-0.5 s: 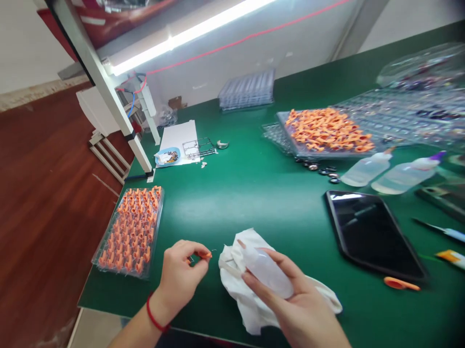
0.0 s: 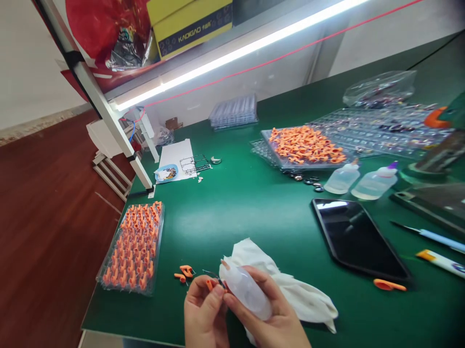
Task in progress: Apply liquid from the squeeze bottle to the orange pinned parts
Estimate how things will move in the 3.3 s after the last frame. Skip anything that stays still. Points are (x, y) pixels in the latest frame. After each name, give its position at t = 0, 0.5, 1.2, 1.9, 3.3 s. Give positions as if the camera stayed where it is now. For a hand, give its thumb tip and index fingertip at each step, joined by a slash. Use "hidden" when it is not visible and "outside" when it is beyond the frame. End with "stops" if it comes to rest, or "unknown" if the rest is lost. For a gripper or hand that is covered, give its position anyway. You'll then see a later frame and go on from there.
translucent squeeze bottle with needle tip: (246, 290) (256, 298) (269, 292) (266, 294) (255, 296)
small orange pinned part: (212, 285) (218, 291) (221, 295) (220, 297) (233, 313)
left hand: (217, 286)/(212, 284) (225, 293)/(220, 292) (218, 296)/(220, 292) (215, 298)/(219, 295) (226, 311)/(234, 315)
right hand: (227, 292)/(235, 272) (243, 294)/(246, 278) (251, 292)/(255, 274) (247, 291)/(252, 276) (240, 303)/(238, 279)

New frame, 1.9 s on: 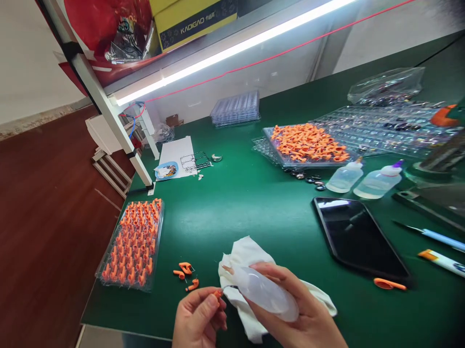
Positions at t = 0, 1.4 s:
translucent squeeze bottle with needle tip: (265, 292) (254, 294)
small orange pinned part: (219, 294) (231, 310)
left hand: (214, 296)/(218, 292) (225, 308)/(232, 311)
right hand: (246, 289)/(252, 273) (239, 301)/(237, 277)

